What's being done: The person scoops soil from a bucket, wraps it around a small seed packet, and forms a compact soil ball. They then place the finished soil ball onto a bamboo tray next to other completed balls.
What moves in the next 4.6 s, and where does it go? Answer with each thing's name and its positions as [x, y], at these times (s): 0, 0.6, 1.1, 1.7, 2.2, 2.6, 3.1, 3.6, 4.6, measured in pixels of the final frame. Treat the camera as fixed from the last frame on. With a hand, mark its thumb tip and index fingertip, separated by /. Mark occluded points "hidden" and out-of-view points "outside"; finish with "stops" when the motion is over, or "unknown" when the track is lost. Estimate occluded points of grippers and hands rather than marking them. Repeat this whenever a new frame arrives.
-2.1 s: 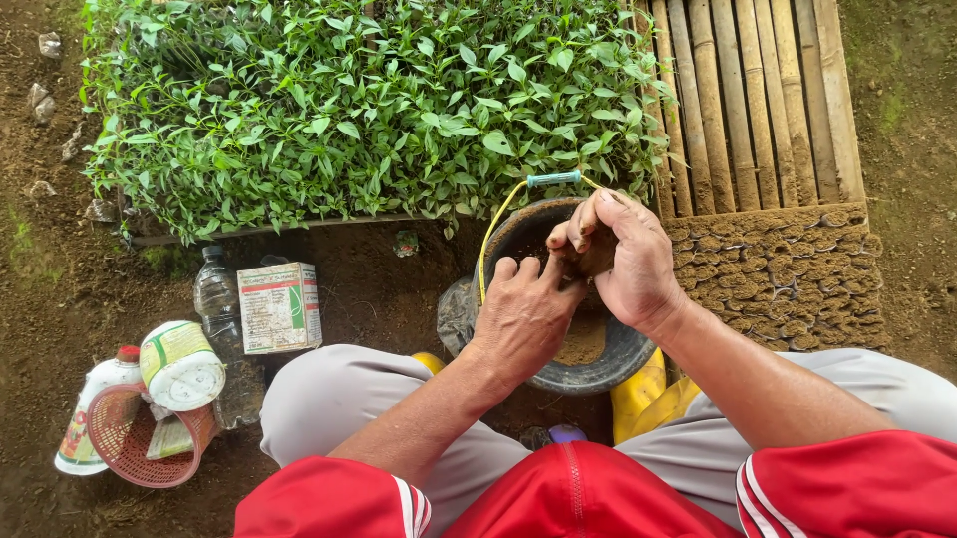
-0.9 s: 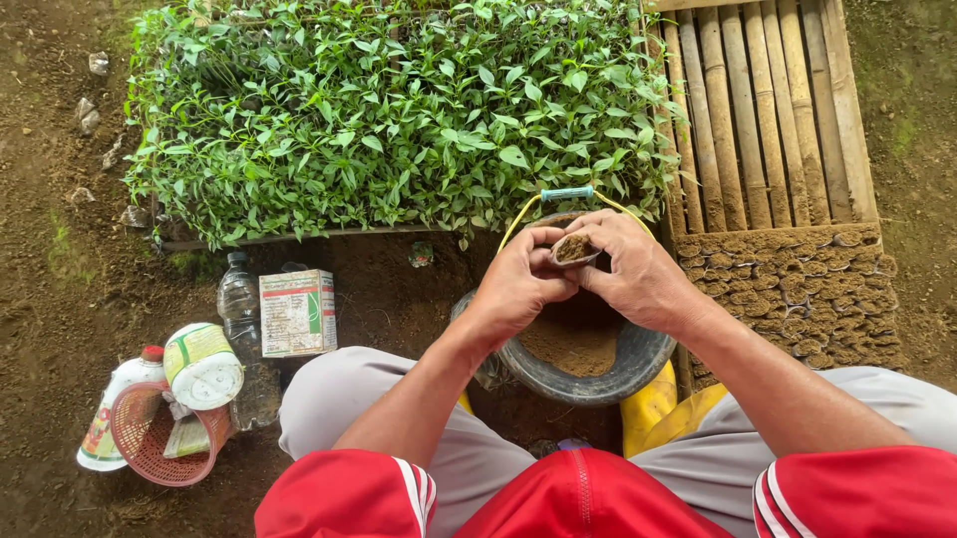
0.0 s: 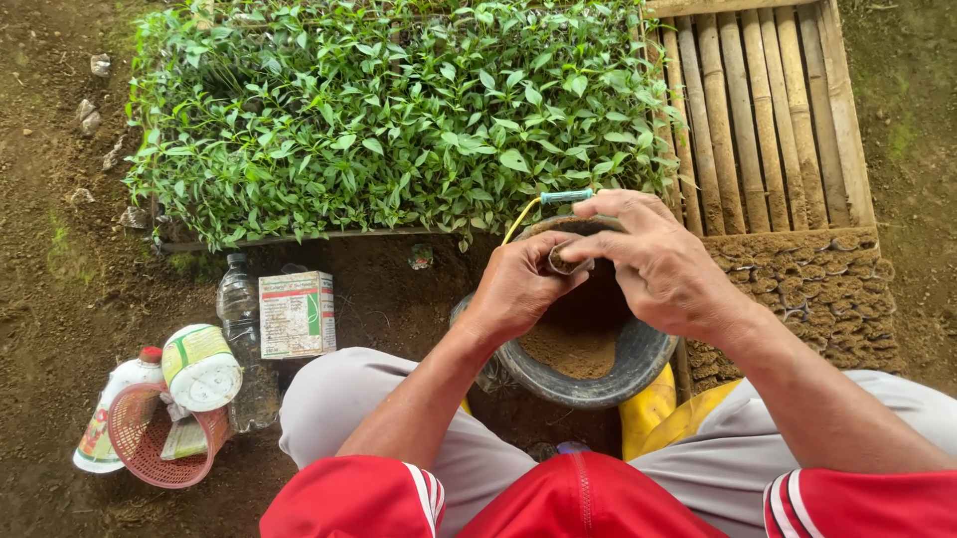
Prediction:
small clear plastic soil bag: [567, 259] [563, 250] [560, 254] [576, 260] [592, 276] [581, 275] [573, 257] [572, 259] [877, 391]
left hand: [587, 278]/[587, 248] [587, 271]/[585, 236] [581, 272]/[582, 236] [597, 285]/[598, 252] [607, 299]/[606, 278] [603, 293]/[596, 284] [586, 281]/[591, 253] [576, 288]/[573, 197] [554, 272]/[539, 212]
right hand: [625, 255]/[566, 252] [561, 335]/[583, 322] [536, 318]/[536, 327] [647, 179]/[634, 224] [625, 166]/[622, 233] [610, 186]/[584, 257] [601, 245]/[587, 235] [595, 271]/[587, 244] [881, 387]/[897, 404]

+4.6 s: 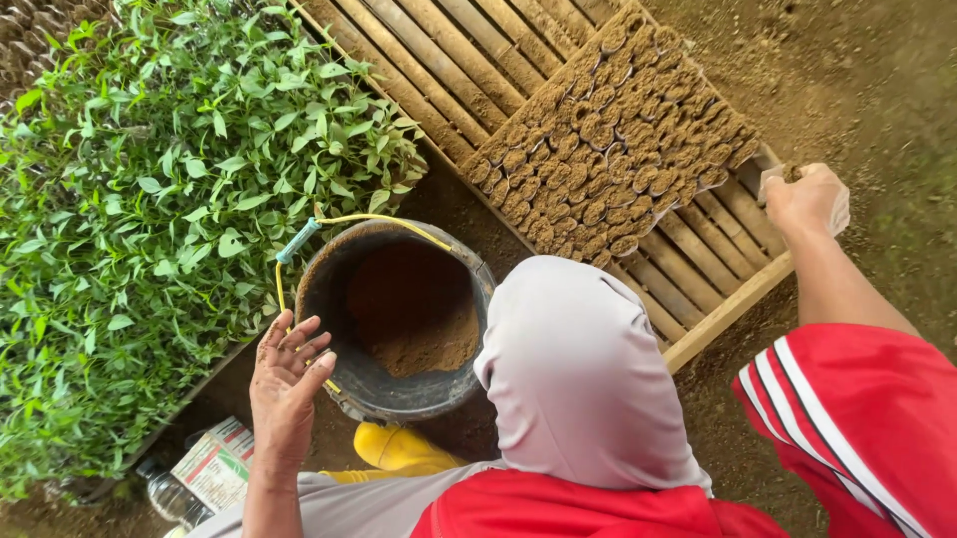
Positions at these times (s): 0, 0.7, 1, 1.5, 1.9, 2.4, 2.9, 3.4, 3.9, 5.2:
small clear plastic soil bag: [778, 178] [750, 181] [743, 182] hidden hidden hidden hidden hidden hidden hidden
small clear plastic soil bag: hidden hidden hidden hidden hidden [458, 334] [391, 321] [351, 323] [339, 318] [326, 316]
left hand: [328, 366]/[290, 313] [350, 364]/[319, 318] [345, 364]/[329, 327] [329, 370]/[322, 345] [335, 367]/[324, 336] [333, 360]/[324, 329] [341, 352]/[337, 325] [356, 341]/[360, 329] [331, 329]/[344, 318] [333, 337]/[317, 320]
right hand: [773, 176]/[802, 178] [780, 182]/[768, 190] [777, 197]/[771, 213] [567, 89]/[549, 63] [461, 341]/[463, 323] [465, 333]/[477, 314] [403, 319]/[404, 316] [346, 310]/[367, 315] [353, 307]/[363, 306] [344, 303]/[359, 295]

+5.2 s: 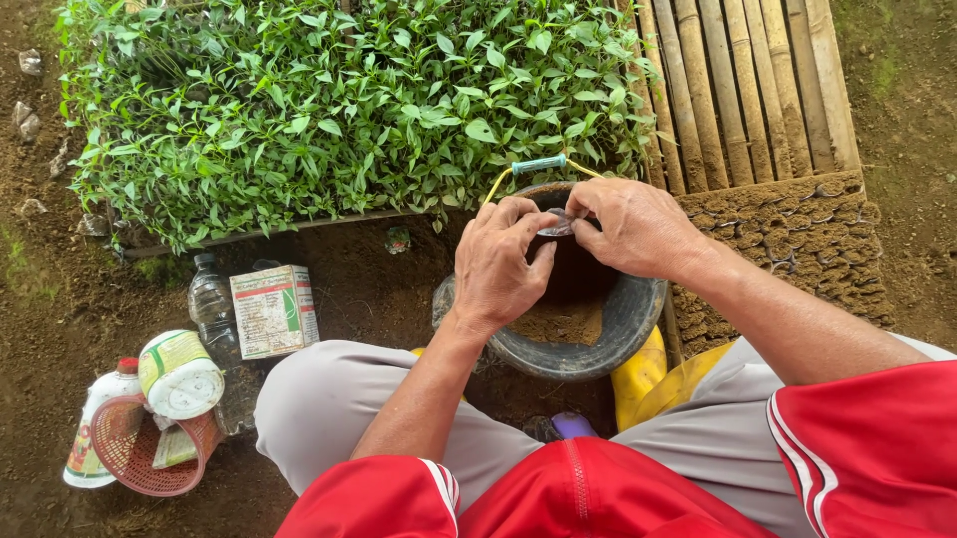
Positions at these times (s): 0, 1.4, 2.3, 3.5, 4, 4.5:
small clear plastic soil bag: [555, 224] [533, 224] [525, 237] [549, 243] [539, 227] [553, 223]
left hand: [552, 244]/[557, 222] [528, 256]/[536, 219] [517, 256]/[525, 240] [541, 269]/[556, 250] [533, 263]/[540, 239] [538, 251]/[563, 209]
right hand: [576, 223]/[587, 224] [522, 311]/[525, 298] [579, 224]/[567, 236] [578, 180]/[563, 207] [584, 231]/[540, 228] [555, 244]/[542, 215]

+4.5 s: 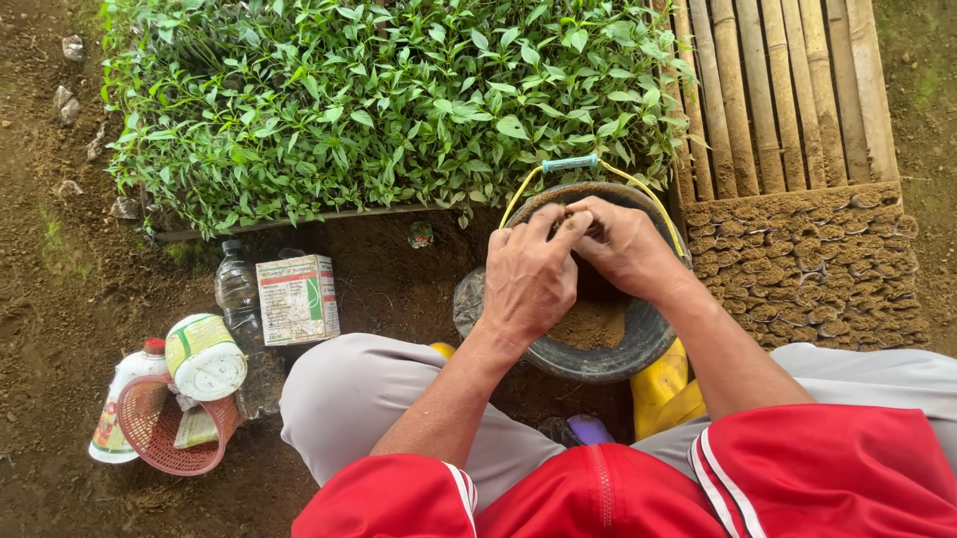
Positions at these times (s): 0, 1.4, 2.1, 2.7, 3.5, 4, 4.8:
small clear plastic soil bag: [576, 224] [590, 231] [585, 228] [570, 224] [576, 228] [582, 230] [589, 239]
left hand: [560, 251]/[588, 211] [612, 246]/[610, 223] [598, 241]/[603, 212] [595, 242]/[592, 204] [600, 249]/[596, 209] [602, 254]/[599, 218] [604, 259]/[601, 239]
right hand: [576, 246]/[565, 217] [589, 214]/[588, 211] [644, 211]/[593, 214] [611, 220]/[597, 210] [561, 273]/[562, 290] [705, 100]/[684, 157] [624, 140]/[610, 212]

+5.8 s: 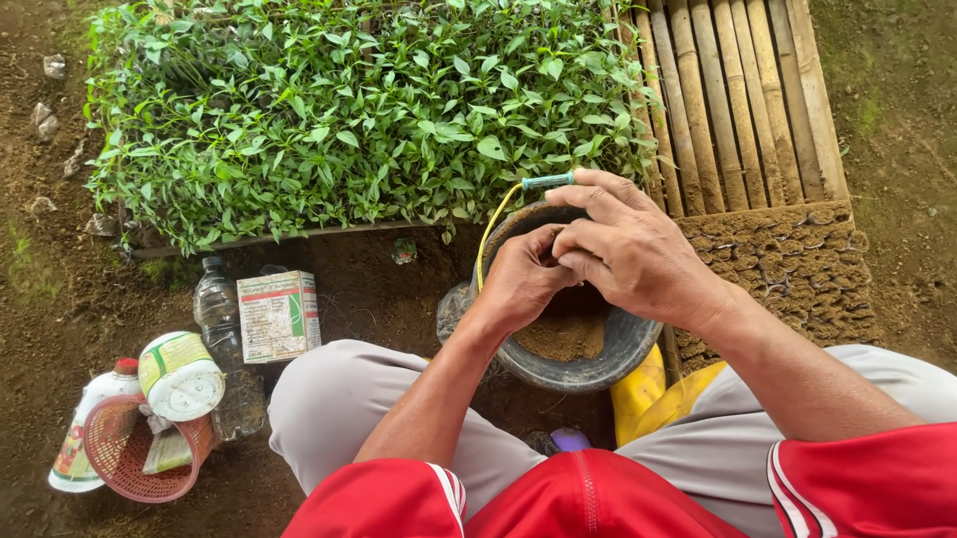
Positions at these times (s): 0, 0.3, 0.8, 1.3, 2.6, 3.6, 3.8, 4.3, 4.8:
small clear plastic soil bag: [556, 254] [572, 245] [569, 243] [569, 245] [932, 340] [826, 354] [827, 352] [815, 363] [821, 366]
left hand: [583, 271]/[587, 240] [585, 271]/[589, 238] [586, 267]/[590, 233] [590, 269]/[593, 239] [557, 268]/[536, 216] [543, 275]/[524, 231] [544, 281]/[525, 234] [543, 287]/[522, 240] [542, 274]/[525, 241]
right hand: [558, 258]/[561, 249] [737, 112]/[718, 124] [626, 244]/[582, 239] [618, 251]/[571, 245] [936, 342]/[933, 354] [822, 359]/[836, 365] [814, 350]/[822, 360] [809, 374]/[813, 374] [813, 389]/[829, 375]

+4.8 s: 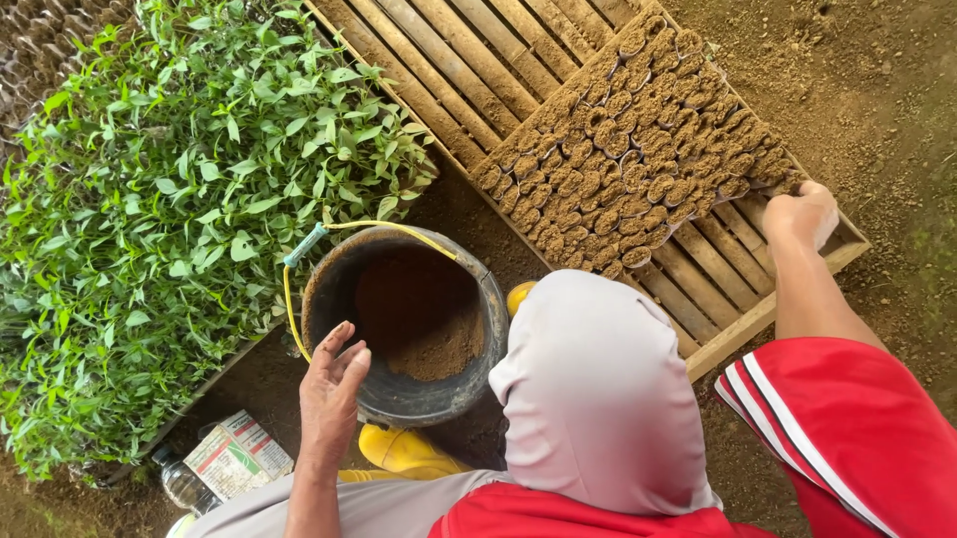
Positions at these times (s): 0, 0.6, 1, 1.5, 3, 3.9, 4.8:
small clear plastic soil bag: hidden hidden hidden [486, 306] [361, 317] [344, 328] [339, 325]
left hand: [364, 360]/[348, 327] [358, 371]/[351, 334] [365, 370]/[351, 332] [371, 369]/[357, 326] [382, 325]/[369, 307] [378, 328]/[371, 304] [364, 334]/[338, 291]
right hand: [787, 219]/[804, 189] [652, 67]/[631, 29] [454, 314]/[458, 316] [503, 328]/[499, 305] [332, 309]/[333, 325] [327, 319]/[336, 328] [346, 306]/[339, 302]

